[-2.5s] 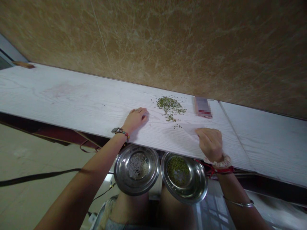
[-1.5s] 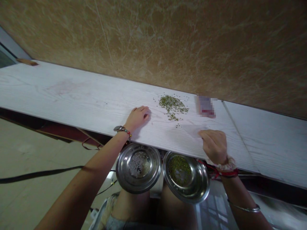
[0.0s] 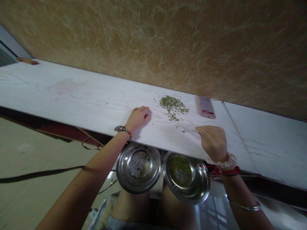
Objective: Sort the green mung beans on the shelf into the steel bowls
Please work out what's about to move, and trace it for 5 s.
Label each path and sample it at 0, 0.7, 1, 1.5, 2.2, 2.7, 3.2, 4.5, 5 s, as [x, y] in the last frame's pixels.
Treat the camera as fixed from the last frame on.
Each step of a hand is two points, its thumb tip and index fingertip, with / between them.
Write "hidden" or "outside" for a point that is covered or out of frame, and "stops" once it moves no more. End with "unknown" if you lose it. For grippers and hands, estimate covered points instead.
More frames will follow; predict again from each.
translucent plastic card: [191, 132] [189, 128] [193, 130] [192, 130] [187, 133] [190, 138] [187, 140] [191, 158] [190, 131]
small cluster of green mung beans: [181, 129] [182, 129] [182, 129] [181, 130] [178, 131] [178, 135] hidden hidden hidden
right hand: [202, 132]/[193, 129] [197, 127]/[190, 126] [201, 130]/[193, 129] [204, 130]/[197, 130] [200, 132]/[192, 133] [203, 136]/[197, 138] [200, 141]/[194, 142] [211, 169]/[198, 165] [202, 133]/[193, 130]

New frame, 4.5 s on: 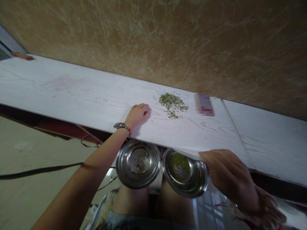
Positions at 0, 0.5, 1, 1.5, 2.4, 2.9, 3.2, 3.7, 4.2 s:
translucent plastic card: [190, 153] [189, 128] [192, 121] [190, 121] [188, 121] [186, 122] [186, 120] stops
right hand: [209, 163]/[197, 159] [201, 129]/[192, 126] [201, 122]/[195, 121] [199, 122]/[193, 120] [198, 122]/[192, 120] [195, 124]/[188, 122] [195, 122]/[188, 119] stops

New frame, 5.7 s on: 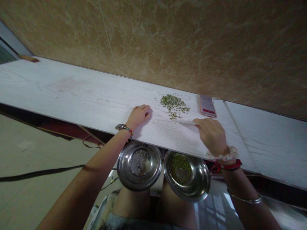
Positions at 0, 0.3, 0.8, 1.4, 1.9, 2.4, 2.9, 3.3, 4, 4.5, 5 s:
translucent plastic card: [187, 123] [186, 121] [187, 121] [187, 123] [185, 123] [189, 125] [185, 127] [186, 127] [181, 131] [186, 131] [177, 128]
left hand: [148, 113]/[150, 110] [148, 113]/[150, 110] [148, 113]/[151, 111] [148, 113]/[150, 110] [148, 113]/[150, 110] [148, 113]/[150, 110] [147, 113]/[150, 110] [148, 113]/[150, 110] [149, 116]/[151, 112] [148, 123]/[150, 115] [142, 124]/[145, 118]
right hand: [197, 124]/[191, 123] [194, 121]/[188, 120] [196, 121]/[190, 120] [197, 124]/[190, 122] [195, 124]/[188, 123] [200, 127]/[192, 124] [196, 127]/[189, 126] [197, 128]/[189, 127] [192, 132]/[183, 131] [195, 134]/[188, 130] [187, 129]/[179, 126]

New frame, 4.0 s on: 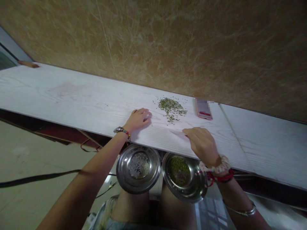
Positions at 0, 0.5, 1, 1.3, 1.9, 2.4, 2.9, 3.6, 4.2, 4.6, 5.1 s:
translucent plastic card: [178, 134] [184, 133] [175, 130] [177, 137] [177, 132] [179, 128] [156, 134] [167, 122] [187, 121] [189, 121] [188, 125]
left hand: [148, 119]/[150, 115] [147, 126]/[149, 118] [141, 127]/[144, 121] [140, 126]/[144, 120] [140, 126]/[143, 120] [138, 129]/[143, 122] [138, 127]/[142, 121] [138, 125]/[141, 121] [147, 115]/[147, 112] [154, 115]/[156, 112] [154, 115]/[155, 112]
right hand: [189, 134]/[181, 133] [192, 135]/[185, 132] [185, 131]/[177, 128] [187, 135]/[178, 136] [183, 134]/[178, 131] [186, 130]/[182, 128] [163, 135]/[158, 135] [174, 125]/[170, 121] [195, 122]/[190, 120] [197, 121]/[190, 120] [199, 125]/[192, 125]

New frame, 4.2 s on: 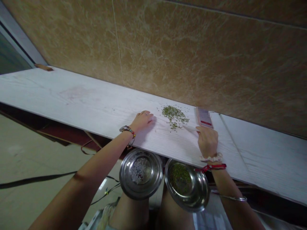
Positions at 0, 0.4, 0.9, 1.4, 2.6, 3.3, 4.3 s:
left hand: [151, 121]/[152, 118] [158, 121]/[160, 119] [158, 122]/[159, 118] [158, 122]/[160, 118] [158, 121]/[159, 118] [157, 121]/[159, 118] [160, 127]/[163, 122]

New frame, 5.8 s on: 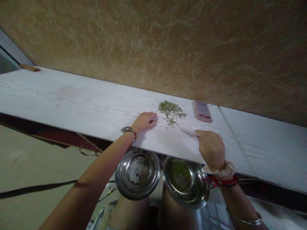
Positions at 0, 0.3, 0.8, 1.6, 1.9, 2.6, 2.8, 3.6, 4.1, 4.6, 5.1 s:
translucent plastic card: [189, 132] [182, 140] [181, 138] [183, 127] [186, 125] [190, 124] [186, 122] [185, 124] [184, 123] [183, 122] [191, 126]
left hand: [154, 122]/[157, 117] [152, 123]/[157, 120] [135, 121]/[139, 117] [138, 119]/[140, 116] [142, 118]/[142, 115] [149, 117]/[151, 114] stops
right hand: [199, 136]/[191, 132] [192, 142]/[183, 139] [189, 141]/[183, 137] [192, 129]/[187, 126] [196, 126]/[189, 125] [200, 123]/[192, 123] [193, 120]/[187, 120] [194, 123]/[187, 123] [194, 123]/[187, 122] [192, 122]/[185, 122] [198, 126]/[193, 125]

